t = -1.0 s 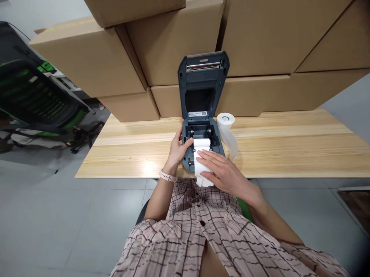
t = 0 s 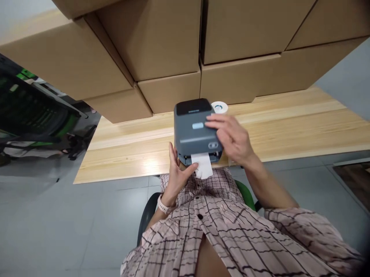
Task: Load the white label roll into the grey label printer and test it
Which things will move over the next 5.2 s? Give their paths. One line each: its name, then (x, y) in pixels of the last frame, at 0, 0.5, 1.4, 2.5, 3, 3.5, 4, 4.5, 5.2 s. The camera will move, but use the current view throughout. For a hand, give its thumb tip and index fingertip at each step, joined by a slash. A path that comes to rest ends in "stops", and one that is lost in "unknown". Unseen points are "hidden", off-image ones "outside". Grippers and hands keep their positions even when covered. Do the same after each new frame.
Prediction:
grey label printer with hinged lid: (196, 131) (197, 133) (196, 133) (192, 112) stops
small white paper roll: (196, 135) (196, 135) (196, 135) (196, 135) (196, 135) (195, 135) (196, 136) (249, 127) (238, 126)
left hand: (197, 162)/(168, 141) (192, 148)/(180, 133) (207, 165)/(206, 174) (186, 135)/(179, 125) (185, 133)/(179, 122) (179, 134)/(175, 118) (179, 134)/(176, 120) (180, 134)/(178, 121) (180, 134)/(176, 118)
right hand: (218, 128)/(204, 124) (210, 146)/(216, 122) (210, 147)/(199, 140) (207, 23)/(198, 18) (193, 102)/(191, 100) (191, 130)/(189, 133) (196, 138)/(183, 133) (249, 132)/(246, 125) (218, 121)/(208, 109)

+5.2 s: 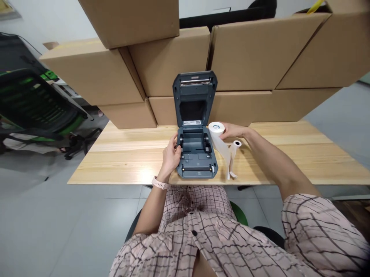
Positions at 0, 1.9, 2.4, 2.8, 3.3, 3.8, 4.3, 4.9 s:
grey label printer with hinged lid: (194, 127) (194, 124) (193, 127) (195, 147) stops
large white label roll: (216, 132) (194, 143) stops
left hand: (180, 147)/(179, 132) (185, 150)/(178, 137) (193, 170)/(174, 152) unknown
right hand: (217, 139)/(209, 128) (192, 192)/(186, 170) (217, 64)/(207, 63) (212, 166)/(203, 153) (211, 161)/(219, 143) (209, 163)/(215, 144) (210, 162)/(216, 142) (203, 165)/(197, 156)

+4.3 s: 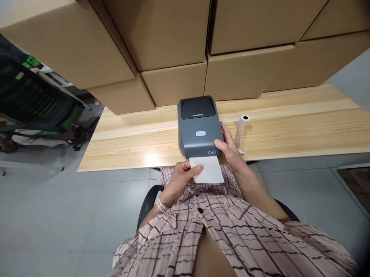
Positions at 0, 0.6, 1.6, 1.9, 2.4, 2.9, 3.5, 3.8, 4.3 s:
grey label printer with hinged lid: (199, 127) (198, 126) (199, 110) (196, 103) (196, 102) (195, 100) (196, 103) stops
large white label roll: (196, 122) (196, 122) (196, 122) (196, 122) (196, 122) (196, 120) (228, 101) (222, 105) (224, 106)
left hand: (204, 165)/(204, 169) (178, 147)/(173, 136) (169, 120)/(170, 107) (182, 124)/(177, 113) (184, 128)/(182, 115) stops
right hand: (214, 140)/(220, 118) (207, 143)/(200, 135) (230, 111)/(225, 72) (213, 37)/(214, 12) (191, 97)/(187, 84) (201, 130)/(181, 109) (224, 109)/(225, 91) (219, 115)/(219, 98) (241, 126)/(238, 121)

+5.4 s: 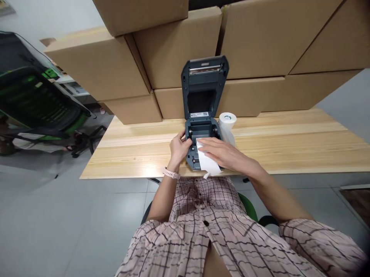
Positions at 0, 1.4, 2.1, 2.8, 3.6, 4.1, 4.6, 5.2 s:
grey label printer with hinged lid: (202, 118) (203, 117) (205, 117) (207, 140) (207, 141) (206, 140) (207, 140) (206, 123)
left hand: (190, 140)/(190, 128) (194, 136)/(190, 128) (207, 160)/(182, 139) (202, 160)/(175, 140) (190, 167)/(189, 167) (217, 170)/(215, 175) (178, 157)/(181, 147) (194, 141)/(188, 130)
right hand: (205, 154)/(195, 151) (207, 163)/(197, 159) (239, 42)/(220, 49) (224, 153)/(215, 147) (224, 154)/(214, 149) (223, 153)/(212, 149) (224, 157)/(219, 135) (224, 89)/(230, 57)

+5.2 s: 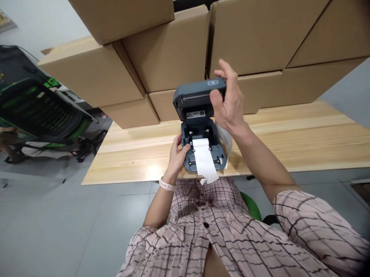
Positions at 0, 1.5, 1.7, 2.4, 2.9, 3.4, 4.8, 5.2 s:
grey label printer with hinged lid: (200, 125) (198, 119) (198, 119) (198, 118) (198, 117) (198, 118) hidden (199, 119)
large white label roll: (223, 134) (223, 134) (223, 134) (222, 121) (199, 134) stops
small white paper roll: (201, 143) (240, 146) (246, 143) (240, 142) stops
right hand: (213, 91)/(218, 58) (244, 149)/(222, 130) (247, 148)/(240, 133) (223, 128)/(217, 121) (203, 143)/(201, 132) (197, 152)/(192, 140) (223, 124)/(215, 120) (225, 46)/(207, 57)

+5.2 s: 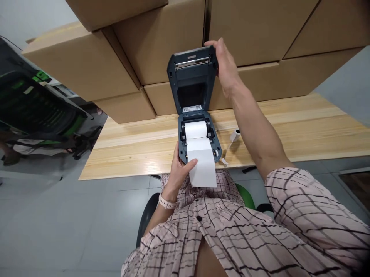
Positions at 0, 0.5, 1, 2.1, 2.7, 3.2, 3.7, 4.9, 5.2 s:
grey label printer with hinged lid: (195, 112) (197, 133) (198, 133) (196, 134) (198, 135) (197, 117) (193, 113) stops
large white label roll: (196, 130) (196, 130) (196, 130) (196, 130) (196, 130) (196, 130) (196, 130) (239, 98) (223, 110)
left hand: (198, 158)/(181, 138) (194, 160)/(174, 141) (191, 146)/(182, 133) (170, 156)/(174, 156) (180, 155)/(176, 139) (170, 116)/(163, 103) (183, 136)/(180, 127) (181, 137)/(185, 131) (181, 137)/(185, 131)
right hand: (221, 34)/(203, 47) (216, 145)/(202, 139) (217, 151)/(204, 143) (200, 149)/(198, 143) (222, 152)/(217, 132) (216, 88)/(211, 67) (198, 56)/(208, 32) (232, 101)/(235, 80) (218, 114)/(223, 97)

